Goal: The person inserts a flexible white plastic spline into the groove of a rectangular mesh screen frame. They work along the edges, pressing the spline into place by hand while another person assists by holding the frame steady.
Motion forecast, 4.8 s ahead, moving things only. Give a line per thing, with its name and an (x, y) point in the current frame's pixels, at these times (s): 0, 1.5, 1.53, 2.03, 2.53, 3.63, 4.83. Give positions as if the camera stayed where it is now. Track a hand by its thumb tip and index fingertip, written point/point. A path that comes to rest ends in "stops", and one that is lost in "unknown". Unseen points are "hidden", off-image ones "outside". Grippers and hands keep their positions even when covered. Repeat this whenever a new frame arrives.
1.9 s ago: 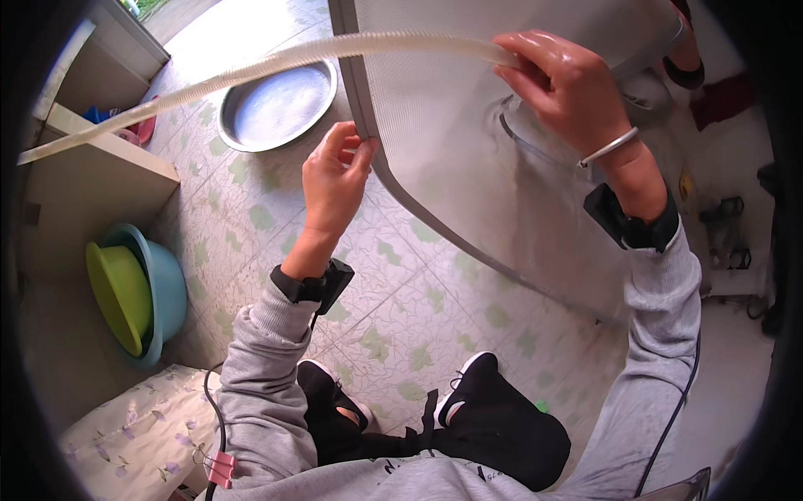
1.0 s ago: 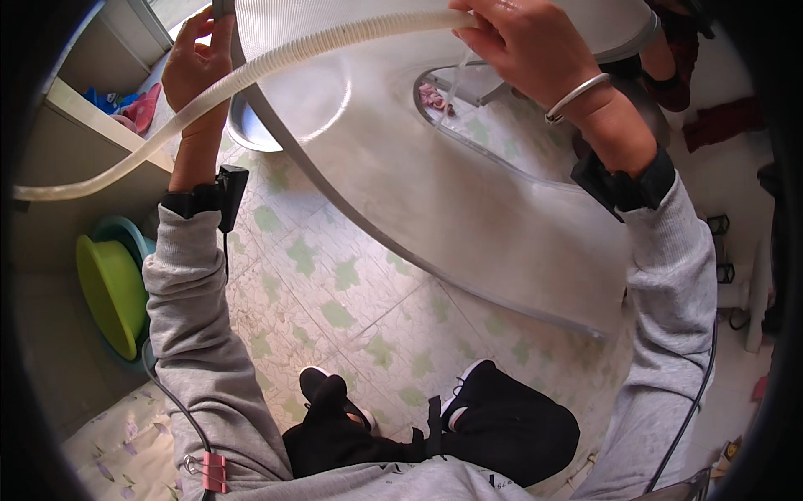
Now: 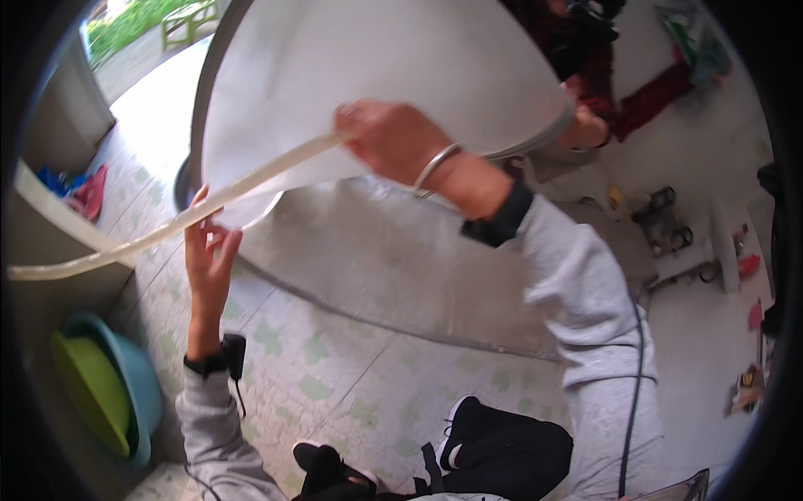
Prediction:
white corrugated hose: (207, 207) (120, 326) (118, 323) (140, 336) (147, 342) (151, 353) (154, 362)
long gray-edged mesh screen: (376, 188) (269, 231) stops
left hand: (238, 230)/(208, 190) (180, 263)/(178, 246) (176, 263)/(172, 246) (203, 278)/(199, 260) (210, 284)/(206, 266) (214, 295)/(209, 277) (221, 304)/(216, 290)
right hand: (353, 139)/(351, 130) (426, 370)/(406, 353) (430, 379)/(410, 362) (415, 418)/(401, 405) (413, 414)/(401, 402) (412, 420)/(403, 410) (412, 423)/(405, 411)

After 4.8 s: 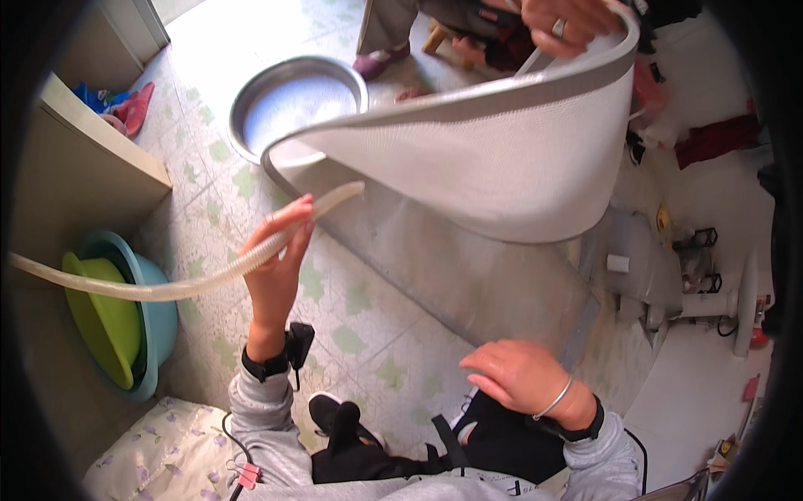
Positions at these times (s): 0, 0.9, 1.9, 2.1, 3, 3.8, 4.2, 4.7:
white corrugated hose: (213, 281) (211, 288) (315, 282) (366, 272) (446, 223) (537, 214) (582, 136) (531, 38)
left hand: (308, 224)/(308, 208) (318, 227)/(317, 211) (405, 243)/(415, 227) (428, 240)/(435, 221) (500, 205)/(506, 186) (568, 168)/(577, 148) (618, 130)/(625, 108) (611, 83)/(618, 67)
right hand: (475, 379)/(471, 366) (473, 380)/(469, 366) (453, 143)/(434, 140) (484, 129)/(470, 128) (532, 124)/(518, 117) (585, 78)/(554, 63) (602, 35)/(590, 28) (563, 30)/(540, 21)

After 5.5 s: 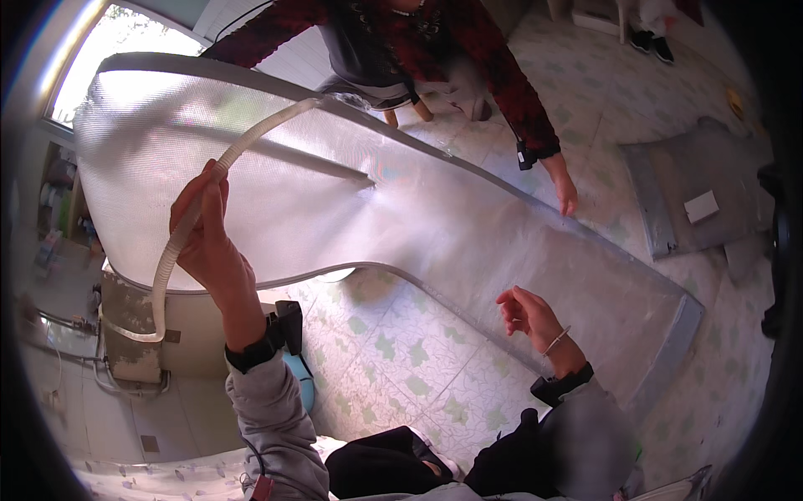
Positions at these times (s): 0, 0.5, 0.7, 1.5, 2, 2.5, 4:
white corrugated hose: (183, 228) (200, 256) (229, 264) (294, 263) (311, 279) (298, 304) (273, 329)
left hand: (211, 189)/(210, 173) (230, 217)/(226, 203) (274, 220)/(268, 206) (335, 237)/(335, 223) (343, 260)/(346, 245) (338, 285)/(338, 274) (305, 309)/(304, 296)
right hand: (517, 288)/(501, 303) (536, 298)/(520, 313) (539, 302)/(523, 317) (534, 337)/(521, 349) (530, 349)/(519, 360) (525, 360)/(518, 369) (522, 359)/(516, 367)

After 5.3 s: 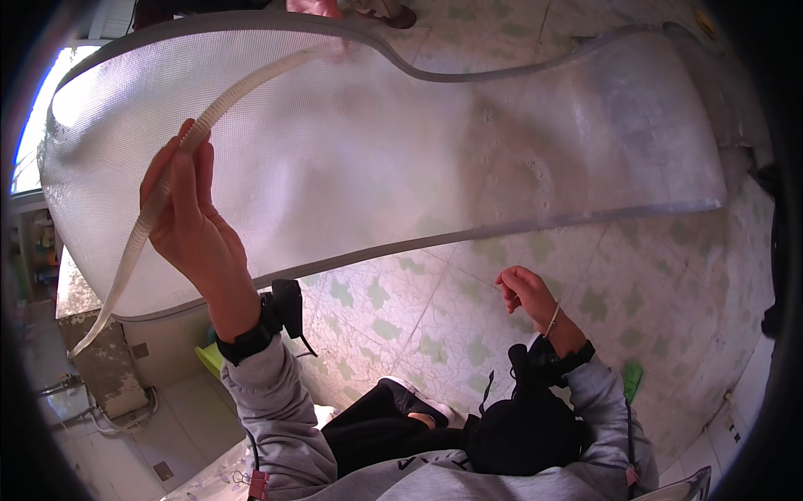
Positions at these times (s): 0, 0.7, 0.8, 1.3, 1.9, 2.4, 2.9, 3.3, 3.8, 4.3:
white corrugated hose: (166, 188) (204, 231) (217, 251) (233, 313) (231, 331) (223, 326) (172, 271) (171, 265) (197, 246) (197, 249)
left hand: (171, 163)/(175, 138) (227, 206)/(226, 188) (244, 226)/(242, 209) (269, 282)/(267, 267) (235, 330)/(228, 315) (221, 322)/(217, 305) (200, 235)/(196, 211) (203, 208)/(196, 190) (261, 243)/(260, 213) (285, 259)/(293, 240)
right hand: (506, 273)/(500, 284) (510, 267)/(504, 278) (510, 267)/(504, 277) (509, 269)/(502, 279) (511, 270)/(503, 280) (509, 271)/(501, 281) (461, 180)/(459, 160) (290, 156)/(279, 131) (255, 127)/(241, 120) (244, 135)/(236, 127)

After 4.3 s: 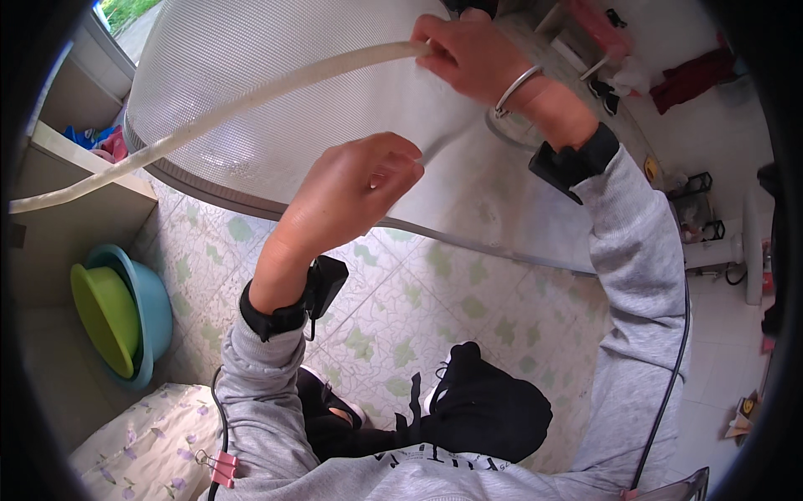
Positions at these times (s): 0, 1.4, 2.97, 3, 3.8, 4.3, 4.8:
white corrugated hose: (232, 105) (275, 19) (283, 178) (279, 186) (304, 137) (342, 154) (327, 171)
long gray-edged mesh screen: (389, 106) (389, 106) (389, 106) (389, 106) (495, 143) (484, 156) (410, 151)
left hand: (413, 170)/(411, 161) (407, 169)/(402, 160) (359, 260)/(341, 272) (357, 255)/(340, 265) (338, 226)/(337, 222) (290, 202)/(295, 198) (152, 163)/(155, 146)
right hand: (426, 56)/(427, 45) (505, 59)/(507, 54) (425, 186)/(422, 173) (421, 189)/(418, 175) (415, 120)/(419, 110) (422, 148)/(425, 137) (393, 158)/(396, 144)

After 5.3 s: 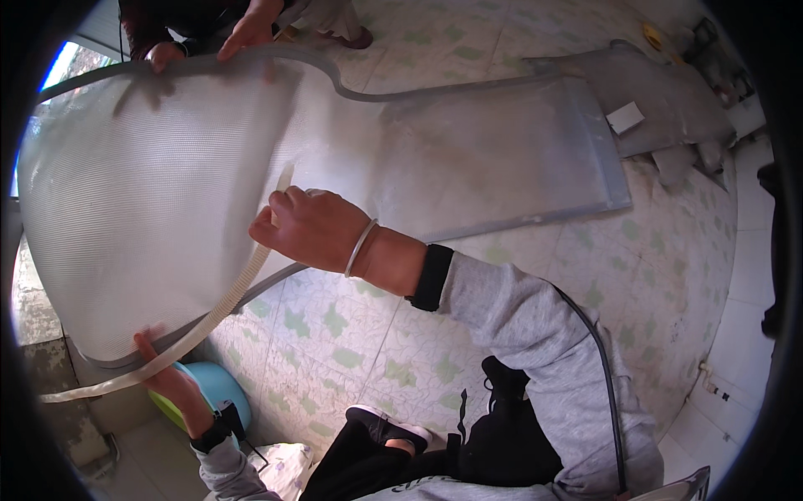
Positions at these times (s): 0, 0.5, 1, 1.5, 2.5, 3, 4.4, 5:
white corrugated hose: (207, 326) (218, 345) (196, 281) (188, 249) (213, 263) (213, 253) (217, 330) (188, 299)
long gray-edged mesh screen: (320, 163) (296, 167) (301, 140) (295, 225) (333, 170) (355, 175) (310, 213) (272, 224)
left hand: (141, 341)/(142, 327) (204, 327)/(206, 315) (182, 342)/(194, 336) (174, 367)/(184, 361) (184, 368)/(192, 364) (187, 367)/(195, 362) (185, 358)/(186, 346) (195, 350)/(201, 349)
right hand: (283, 226)/(276, 219) (297, 246)/(290, 239) (266, 183)/(261, 178) (254, 158)/(246, 152) (299, 198)/(294, 191) (291, 192)/(286, 182) (321, 281)/(312, 274) (286, 203)/(273, 196)

